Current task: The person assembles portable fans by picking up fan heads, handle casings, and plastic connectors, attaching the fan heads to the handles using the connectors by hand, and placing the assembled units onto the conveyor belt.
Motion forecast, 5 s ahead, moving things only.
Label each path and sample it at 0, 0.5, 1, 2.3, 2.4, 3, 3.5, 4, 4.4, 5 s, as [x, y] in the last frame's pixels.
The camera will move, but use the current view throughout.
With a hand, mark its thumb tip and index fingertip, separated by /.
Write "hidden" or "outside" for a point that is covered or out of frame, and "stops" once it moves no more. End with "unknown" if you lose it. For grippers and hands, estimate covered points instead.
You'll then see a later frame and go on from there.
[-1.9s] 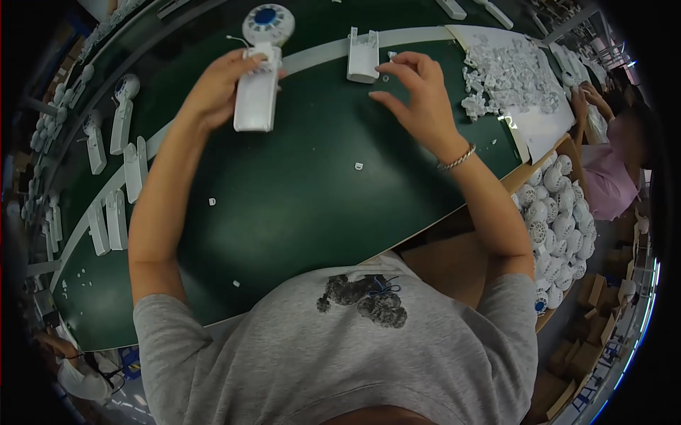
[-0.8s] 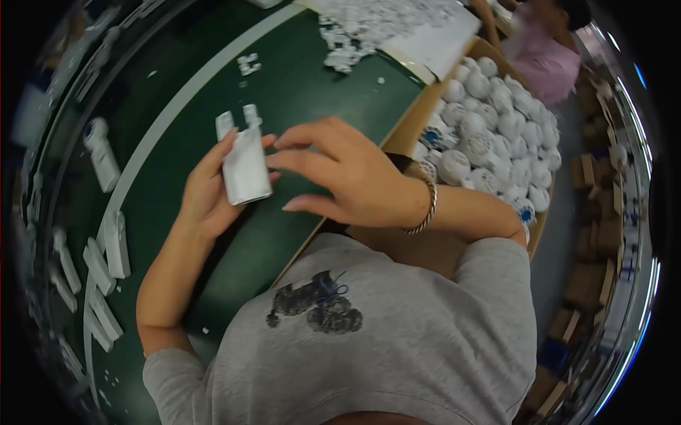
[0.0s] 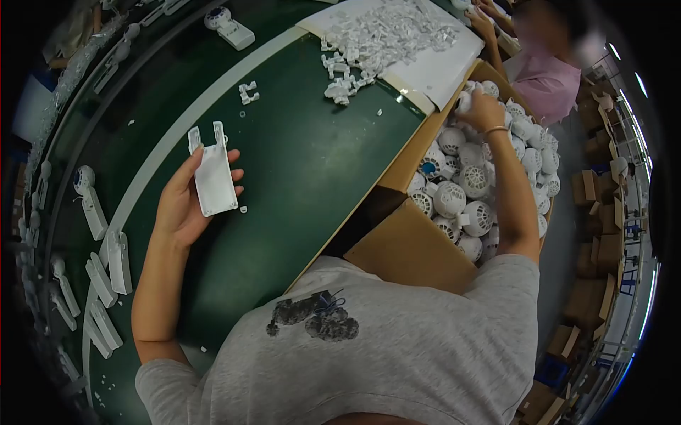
white handle casing: [214, 176] [197, 200] [237, 246] [228, 247] [227, 246] [232, 248] [230, 252] [225, 256] [222, 239] [192, 211]
white fan head with blue center: hidden [274, 160] [221, 162] [220, 192] [224, 191] [217, 200] [208, 204] [220, 203] [200, 180] [176, 150]
left hand: [197, 149]/[224, 147] [173, 177]/[201, 172] [227, 231]/[246, 218] [226, 265]/[236, 206] [225, 266]/[235, 205] [229, 226]/[238, 218] [224, 213]/[234, 208] [227, 222]/[229, 222] [221, 204]/[223, 202] [185, 169]/[191, 171]
right hand: [460, 118]/[473, 98] [304, 175]/[281, 125] [240, 179]/[234, 121] [251, 205]/[232, 157] [254, 203]/[234, 159] [250, 212]/[229, 166] [239, 217]/[217, 169] [218, 145]/[219, 135] [213, 196]/[205, 192] [254, 78]/[240, 84]

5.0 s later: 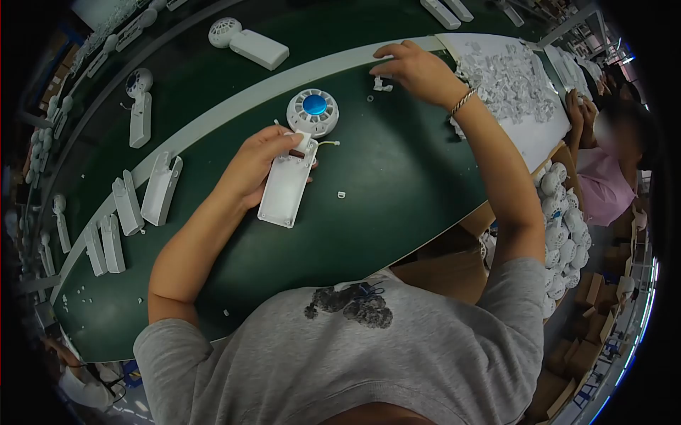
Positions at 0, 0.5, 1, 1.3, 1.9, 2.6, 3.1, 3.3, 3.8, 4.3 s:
white handle casing: [286, 185] [309, 191] [311, 198] [313, 199] [312, 199] [244, 50] [163, 107] stops
white fan head with blue center: [313, 112] [318, 127] [316, 137] [314, 139] [320, 135] [222, 87] [168, 66] stops
white plastic connector: [382, 82] [382, 188] [312, 170] [310, 174] [319, 174] hidden hidden hidden hidden hidden
white handle casing: [161, 189] [161, 189] [161, 189] [161, 189] [161, 189] [158, 191] [156, 193] [170, 185] [387, 154] [298, 180]
left hand: [300, 135]/[302, 139] [311, 146]/[314, 150] [301, 159]/[317, 158] [304, 161]/[318, 161] [315, 169]/[324, 163] [239, 33]/[239, 35] [163, 285]/[149, 268] [242, 319]/[239, 286] [354, 147]/[364, 117] [292, 134]/[330, 150]
right hand: [397, 73]/[380, 72] [387, 200]/[370, 175] [325, 182]/[314, 161] [327, 183]/[323, 169] [328, 135]/[334, 104] [230, 191]/[217, 180] [168, 196]/[169, 194] [184, 188]/[180, 188] [427, 175]/[416, 167] [380, 202]/[371, 181]

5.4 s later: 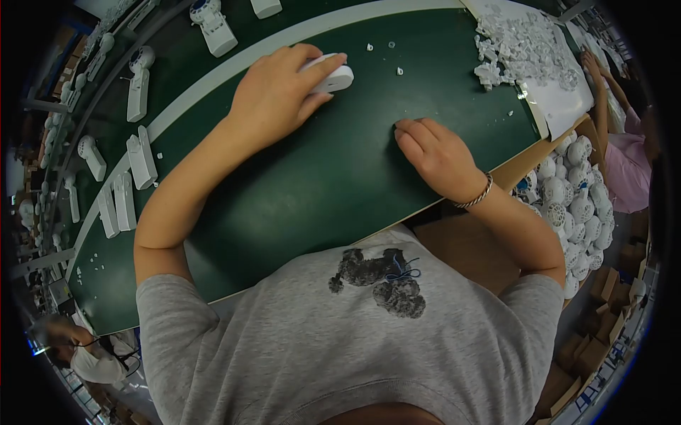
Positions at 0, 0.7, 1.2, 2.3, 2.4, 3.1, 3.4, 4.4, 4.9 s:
white handle casing: [325, 73] [312, 129] [319, 142] [334, 121] [327, 102] [345, 79] [338, 120] [331, 149] [331, 149]
white fan head with blue center: hidden hidden hidden hidden hidden [565, 115] [465, 100] [404, 81] [407, 80]
left hand: [321, 94]/[342, 58] [319, 85]/[349, 105] [332, 96]/[352, 125] [332, 75]/[365, 99] [326, 60]/[354, 77] [339, 34]/[372, 48] [337, 77]/[363, 83] [336, 103]/[361, 109] [336, 103]/[361, 108]
right hand: [410, 148]/[405, 138] [418, 137]/[408, 132] [359, 117]/[356, 109] [509, 97]/[518, 81] [565, 117]/[577, 114] [571, 130]/[566, 95] [490, 76]/[453, 83] [399, 47]/[404, 80] [401, 44]/[402, 82]

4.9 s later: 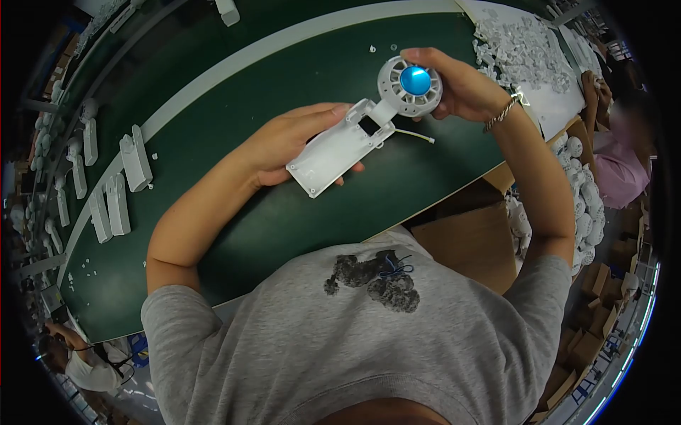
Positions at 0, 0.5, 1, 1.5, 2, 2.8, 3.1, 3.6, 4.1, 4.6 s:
white handle casing: [334, 153] [336, 172] [324, 165] [328, 150] [338, 158] [327, 135] stops
white fan head with blue center: [410, 86] [394, 100] [360, 81] [344, 66] [358, 70] [346, 61] [347, 62] [347, 62] [343, 64] [342, 64]
bunch of white plastic connectors: hidden hidden hidden hidden hidden [476, 64] [435, 73] stops
white plastic connector: hidden hidden hidden hidden hidden hidden [492, 58] [466, 69] [424, 127] [378, 93]
left hand: [340, 108]/[363, 112] [349, 127]/[365, 127] [346, 109]/[356, 114] [335, 93]/[345, 99] [347, 98]/[349, 101] [335, 82]/[344, 88] stops
right hand: [406, 51]/[404, 87] [382, 67]/[392, 106] [376, 87]/[386, 80] [376, 104]/[391, 81] [331, 166]/[342, 130] [474, 70]/[477, 53] [489, 66]/[495, 50] [472, 73]/[467, 56] [441, 136]/[437, 115] [390, 109]/[384, 86]

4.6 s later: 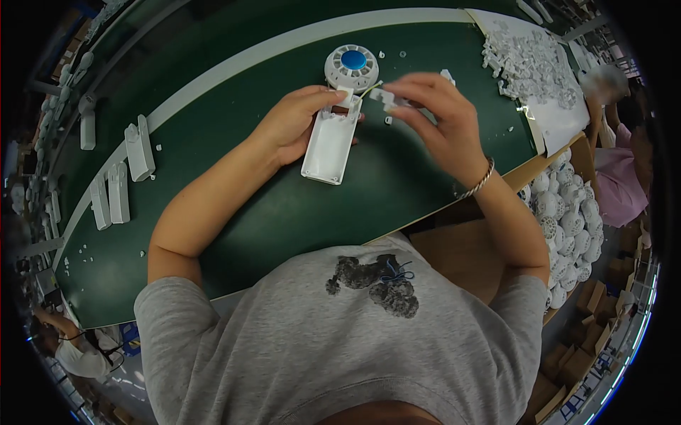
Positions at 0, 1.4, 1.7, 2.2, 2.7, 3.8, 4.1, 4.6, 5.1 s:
white handle casing: [331, 142] [332, 147] [335, 150] [344, 159] [347, 154] [348, 138] [359, 156] [358, 169] [353, 161]
white fan head with blue center: [351, 68] [358, 69] [362, 71] [381, 84] [373, 76] [383, 65] [393, 74] [385, 87] [387, 71]
white plastic connector: [385, 100] [349, 113] [352, 117] [361, 123] [359, 120] [359, 104] [368, 120] [366, 138] [364, 121]
left hand: [342, 90]/[348, 97] [345, 99]/[359, 100] [347, 108]/[360, 105] [358, 120]/[367, 113] [349, 107]/[361, 103] [363, 128]/[355, 87] [343, 128]/[343, 130] [341, 143]/[340, 144] [348, 147]/[358, 131]
right hand: [396, 116]/[391, 93] [362, 87]/[374, 46] [350, 103]/[370, 42] [361, 109]/[386, 61] [356, 108]/[375, 68] [363, 98]/[366, 70] [373, 116]/[382, 77] [368, 135]/[378, 82] [364, 117]/[372, 81]

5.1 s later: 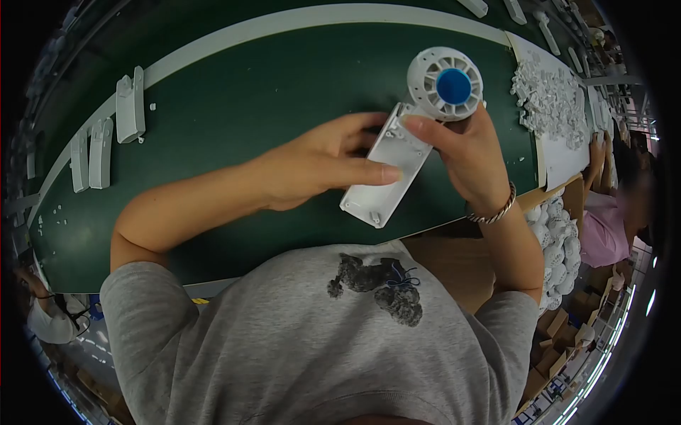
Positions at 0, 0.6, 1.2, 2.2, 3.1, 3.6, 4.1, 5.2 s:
white handle casing: [387, 170] [320, 140] [236, 80] stops
white fan head with blue center: [445, 84] [468, 46] [529, 100] [550, 89] [534, 98] [477, 110] [445, 101] [424, 121]
white plastic connector: [405, 129] [451, 93] [500, 121] [521, 91] [493, 99] [428, 136] [404, 141] [388, 155]
white handle casing: hidden outside outside [352, 33] stops
white handle casing: [473, 5] [473, 5] [473, 5] [473, 5] [401, 30] [370, 160] [366, 170] [363, 187]
left hand: [388, 155]/[393, 136] [320, 119]/[331, 114] outside outside [372, 17]/[361, 19] [372, 152]/[378, 126] [369, 162]/[382, 134] [388, 147]/[389, 150]
right hand: [410, 126]/[422, 87] [460, 73]/[452, 62] [513, 118]/[509, 94] [543, 102]/[537, 75] [545, 99]/[518, 80] [471, 111]/[463, 98] [421, 127]/[441, 82] [404, 169]/[414, 106]

